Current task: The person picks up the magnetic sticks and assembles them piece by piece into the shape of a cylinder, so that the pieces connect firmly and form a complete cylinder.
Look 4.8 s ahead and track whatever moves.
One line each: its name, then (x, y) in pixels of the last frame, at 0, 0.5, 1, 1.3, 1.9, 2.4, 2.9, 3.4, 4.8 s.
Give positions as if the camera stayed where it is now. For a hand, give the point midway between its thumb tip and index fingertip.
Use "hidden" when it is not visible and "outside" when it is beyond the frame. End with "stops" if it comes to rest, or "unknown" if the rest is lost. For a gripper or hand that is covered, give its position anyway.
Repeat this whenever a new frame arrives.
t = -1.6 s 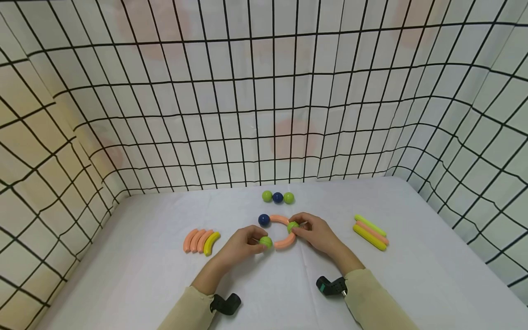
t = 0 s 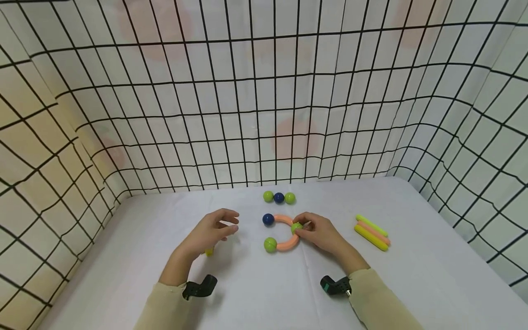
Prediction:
curved pink magnetic stick: (189, 241) (189, 241) (189, 241) (189, 241) (189, 241) (189, 238) (189, 236) (191, 223) (233, 222)
left hand: (243, 222) (217, 218) (202, 221) (198, 226) (198, 232) (199, 232) (200, 229) (200, 216) (239, 217)

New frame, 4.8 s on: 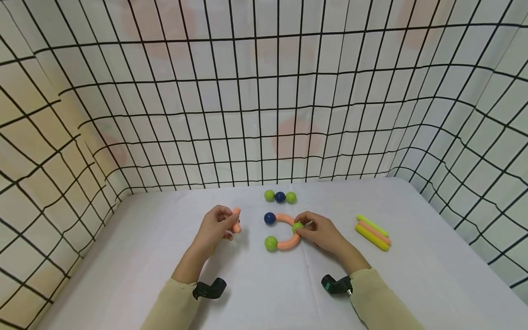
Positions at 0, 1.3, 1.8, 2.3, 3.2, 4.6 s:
curved pink magnetic stick: (235, 220) (255, 238) (257, 238) (259, 237) (259, 238) (265, 222)
left hand: (240, 215) (262, 231) (262, 232) (262, 231) (263, 235) (268, 235)

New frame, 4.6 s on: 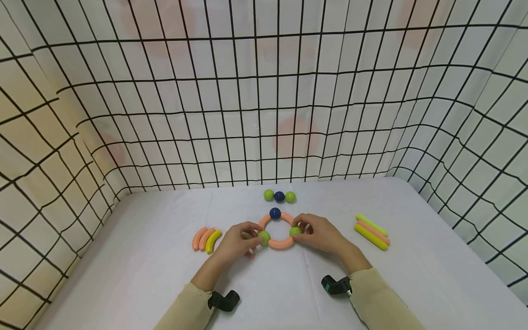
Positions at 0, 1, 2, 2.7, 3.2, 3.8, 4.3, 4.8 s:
straight lime green magnetic stick: (372, 225) (372, 225) (372, 225) (372, 225) (370, 224) (370, 223) (371, 215) (370, 208)
right hand: (296, 233) (303, 226) (356, 201) (363, 211) (364, 214) (365, 213) (368, 206) (368, 196)

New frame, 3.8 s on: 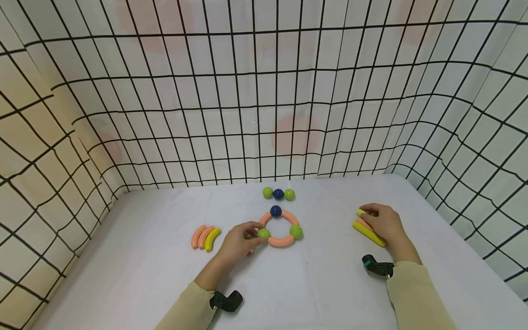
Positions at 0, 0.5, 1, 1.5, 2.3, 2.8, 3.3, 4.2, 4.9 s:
straight lime green magnetic stick: (369, 220) (370, 213) (369, 205) (360, 202) (336, 204) (317, 210) (298, 206) (280, 198) (278, 198)
right hand: (364, 211) (367, 204) (367, 194) (357, 188) (330, 193) (312, 199) (300, 194) (282, 187) (280, 188)

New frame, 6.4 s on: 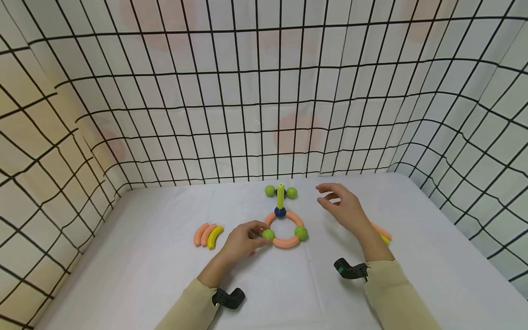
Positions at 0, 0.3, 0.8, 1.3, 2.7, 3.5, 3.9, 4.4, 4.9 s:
straight pink magnetic stick: (380, 230) (380, 230) (380, 230) hidden (372, 223) (366, 206) (356, 201) (338, 204) (324, 206)
right hand: (321, 192) (337, 190) (349, 199) (356, 207) (364, 213) (359, 196) (350, 191) (336, 190) (322, 192)

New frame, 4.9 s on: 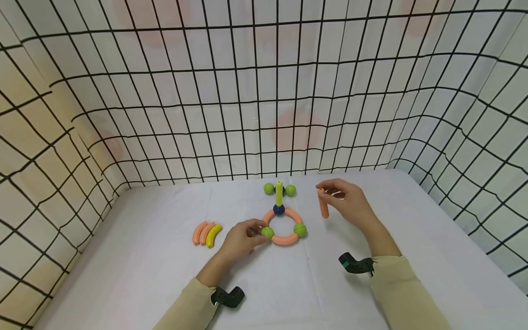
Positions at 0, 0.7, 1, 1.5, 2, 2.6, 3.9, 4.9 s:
straight pink magnetic stick: (323, 204) (299, 211) (290, 213) (272, 218) (268, 219) stops
right hand: (321, 190) (301, 198) (292, 202) (275, 208) (271, 212) (269, 220) (290, 204) (319, 197)

